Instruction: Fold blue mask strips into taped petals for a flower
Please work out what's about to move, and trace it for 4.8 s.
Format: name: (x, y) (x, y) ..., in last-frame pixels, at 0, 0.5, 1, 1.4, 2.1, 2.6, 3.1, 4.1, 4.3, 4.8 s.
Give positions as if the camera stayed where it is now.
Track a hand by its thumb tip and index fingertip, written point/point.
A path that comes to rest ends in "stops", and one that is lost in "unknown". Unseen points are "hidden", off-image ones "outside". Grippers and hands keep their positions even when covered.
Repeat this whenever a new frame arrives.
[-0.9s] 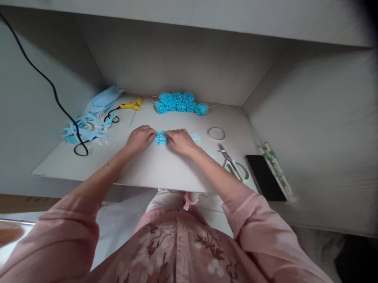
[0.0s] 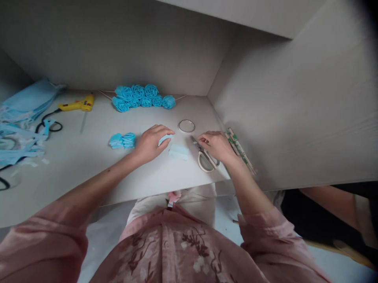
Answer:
pale blue and white mask strip: (179, 152) (179, 150) (161, 140) hidden hidden (164, 139) (152, 125) (155, 130) stops
left hand: (168, 138)/(173, 135) (165, 141)/(169, 139) (162, 132)/(165, 128) (163, 138)/(170, 138) (169, 142)/(169, 142) (165, 135)/(168, 134) (155, 126)/(157, 129) (161, 131)/(160, 130) (160, 129)/(160, 126) (160, 134)/(159, 125)
right hand: (200, 142)/(197, 142) (182, 149)/(182, 148) (168, 139)/(163, 142) (161, 142)/(162, 150) (166, 141)/(160, 145) (167, 134)/(162, 122) (168, 133)/(163, 127) (166, 131)/(165, 128) (166, 131)/(165, 126) (167, 128)/(164, 120)

